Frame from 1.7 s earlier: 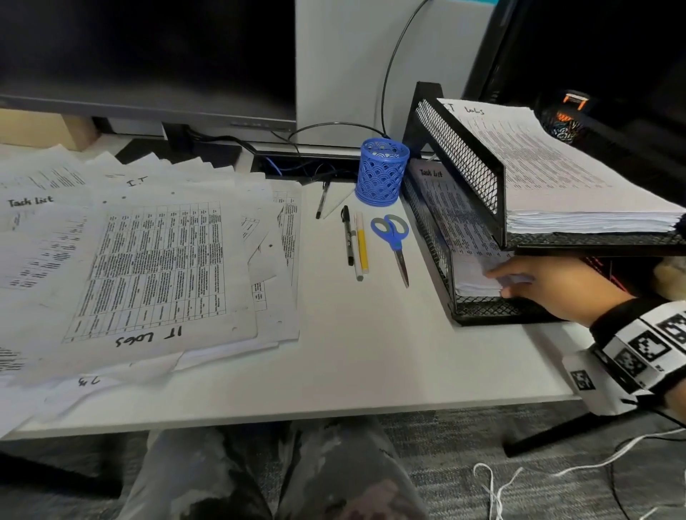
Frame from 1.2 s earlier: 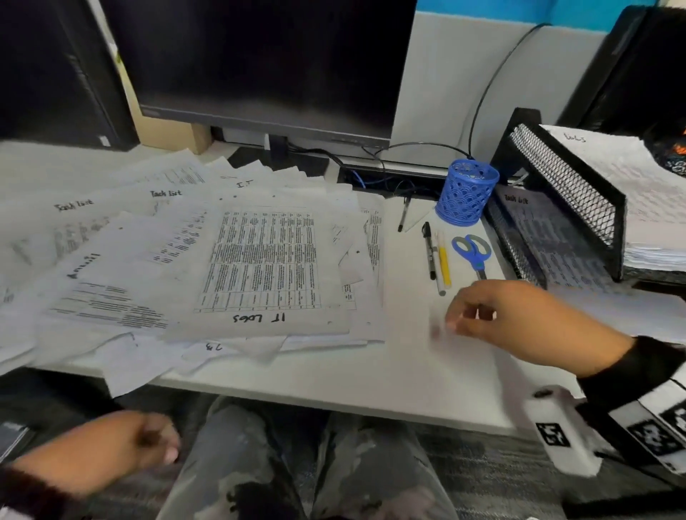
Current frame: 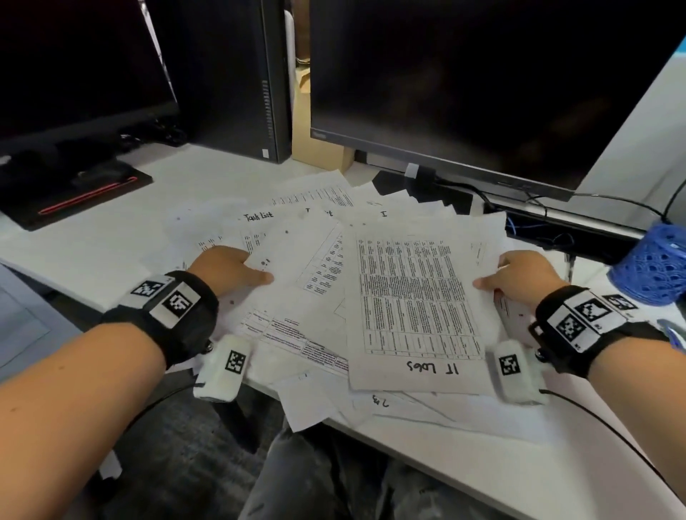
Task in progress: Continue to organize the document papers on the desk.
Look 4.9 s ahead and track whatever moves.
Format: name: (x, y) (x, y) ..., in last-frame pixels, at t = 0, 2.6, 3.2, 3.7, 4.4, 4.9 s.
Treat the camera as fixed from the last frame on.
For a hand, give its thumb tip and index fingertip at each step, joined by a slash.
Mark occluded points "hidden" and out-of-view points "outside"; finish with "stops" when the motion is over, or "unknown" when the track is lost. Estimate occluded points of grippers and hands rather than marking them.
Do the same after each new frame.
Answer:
stack of printed papers marked IT Logs: (407, 298) (375, 296) (337, 295) (326, 252) (426, 96) (417, 182)
right hand: (475, 282)/(488, 280) (431, 276)/(431, 275) (389, 279)/(396, 282) (403, 235)/(421, 240) (551, 90)/(564, 66) (562, 14)/outside

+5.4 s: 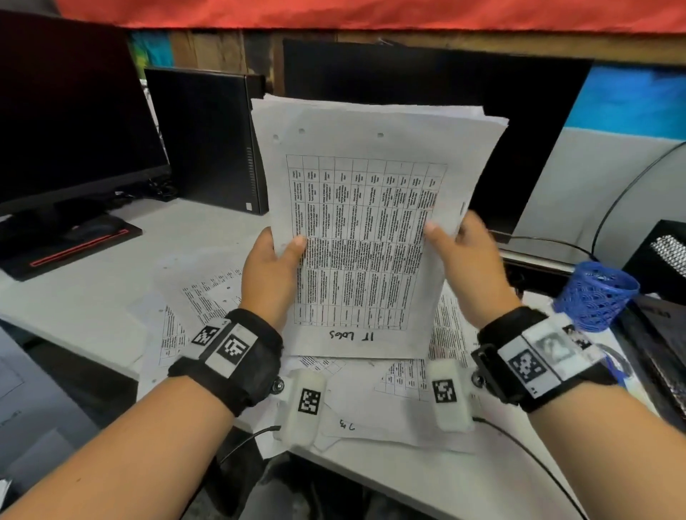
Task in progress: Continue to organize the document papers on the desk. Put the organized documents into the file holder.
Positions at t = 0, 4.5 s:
left hand: (300, 233)/(299, 220) (117, 344)/(125, 351)
right hand: (427, 220)/(431, 211) (495, 364)/(508, 369)

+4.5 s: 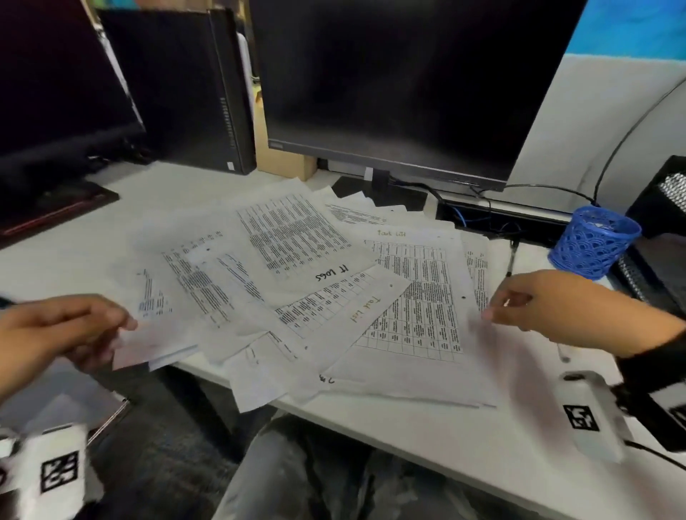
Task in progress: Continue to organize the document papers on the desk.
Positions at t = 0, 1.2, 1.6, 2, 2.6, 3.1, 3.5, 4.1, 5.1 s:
stack of IT Logs and Task List papers: (292, 234) (271, 263) (269, 266) (259, 259) (259, 247) (253, 231) (285, 210) (271, 174) (281, 161)
left hand: (96, 309)/(108, 316) (240, 254)/(210, 263) (228, 279)/(215, 277) (219, 273)/(206, 274) (206, 252)/(193, 254) (214, 238)/(204, 235) (240, 222)/(238, 209) (231, 195)/(226, 179) (225, 193)/(225, 175)
right hand: (478, 314)/(492, 319) (334, 293)/(351, 291) (423, 277)/(448, 277) (444, 252)/(460, 255) (365, 208)/(372, 214) (352, 214)/(352, 200) (371, 160)/(372, 158) (406, 181)/(412, 189) (428, 218)/(420, 189)

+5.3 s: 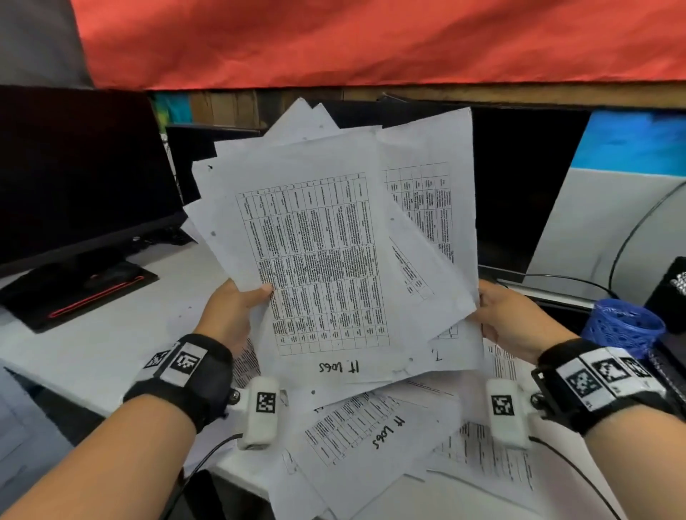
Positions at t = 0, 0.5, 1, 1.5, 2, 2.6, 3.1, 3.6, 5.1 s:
stack of IT Logs and Task List papers: (327, 261) (343, 271) (369, 265) (383, 248) (400, 285) (377, 277) (393, 279) (425, 340) (421, 369)
thin bunch of IT Logs sheets: hidden hidden hidden hidden (234, 351) (234, 351) (234, 351) (262, 364) (242, 353)
left hand: (271, 288)/(273, 273) (289, 275)/(289, 260) (304, 266)/(301, 236) (301, 246)/(304, 226) (347, 278)/(316, 252) (310, 283)/(307, 271) (321, 297)/(321, 287) (235, 360)/(204, 364) (197, 375)/(183, 373)
right hand: (446, 312)/(436, 288) (424, 321)/(409, 308) (430, 261)/(445, 233) (456, 248)/(459, 215) (439, 247)/(463, 221) (447, 245)/(457, 228) (432, 312)/(429, 295) (478, 341)/(478, 346) (471, 354)/(481, 368)

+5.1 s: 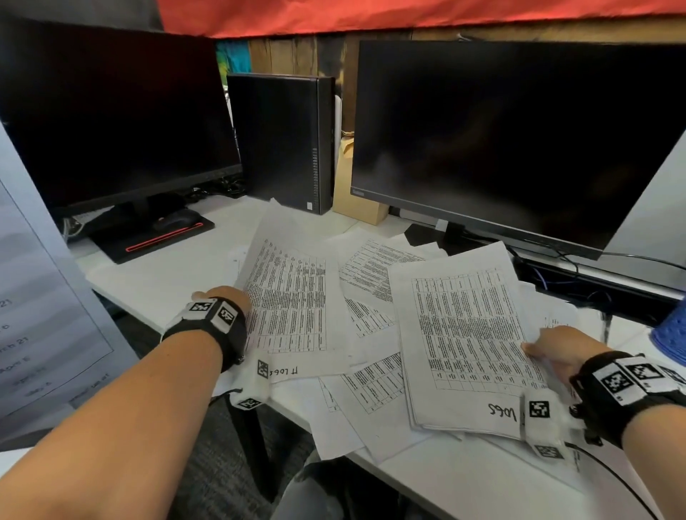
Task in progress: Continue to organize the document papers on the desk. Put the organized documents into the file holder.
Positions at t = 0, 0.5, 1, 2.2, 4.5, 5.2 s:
stack of IT Logs and Task List papers: (466, 338) (466, 338) (493, 301) (457, 251) hidden outside
thin bunch of IT Logs sheets: (289, 300) (268, 267) (392, 245) (473, 254) hidden outside
left hand: (247, 316)/(235, 312) (218, 257)/(213, 254) (333, 240)/(338, 237) (382, 274)/(380, 259) unknown
right hand: (525, 329)/(533, 345) (521, 346)/(534, 355) (513, 304)/(504, 310) (534, 306)/(527, 291) unknown

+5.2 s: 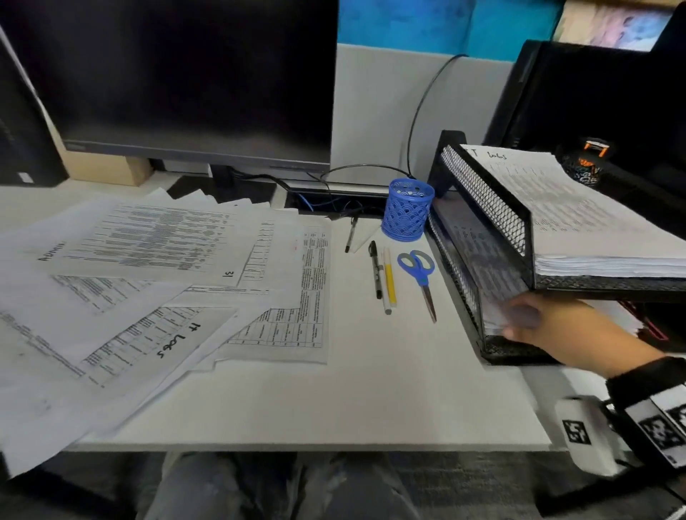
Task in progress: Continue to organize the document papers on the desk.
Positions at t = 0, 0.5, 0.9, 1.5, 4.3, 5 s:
printed papers marked Admin: (150, 239) (150, 239) (155, 241) (119, 270) (249, 288) (215, 305)

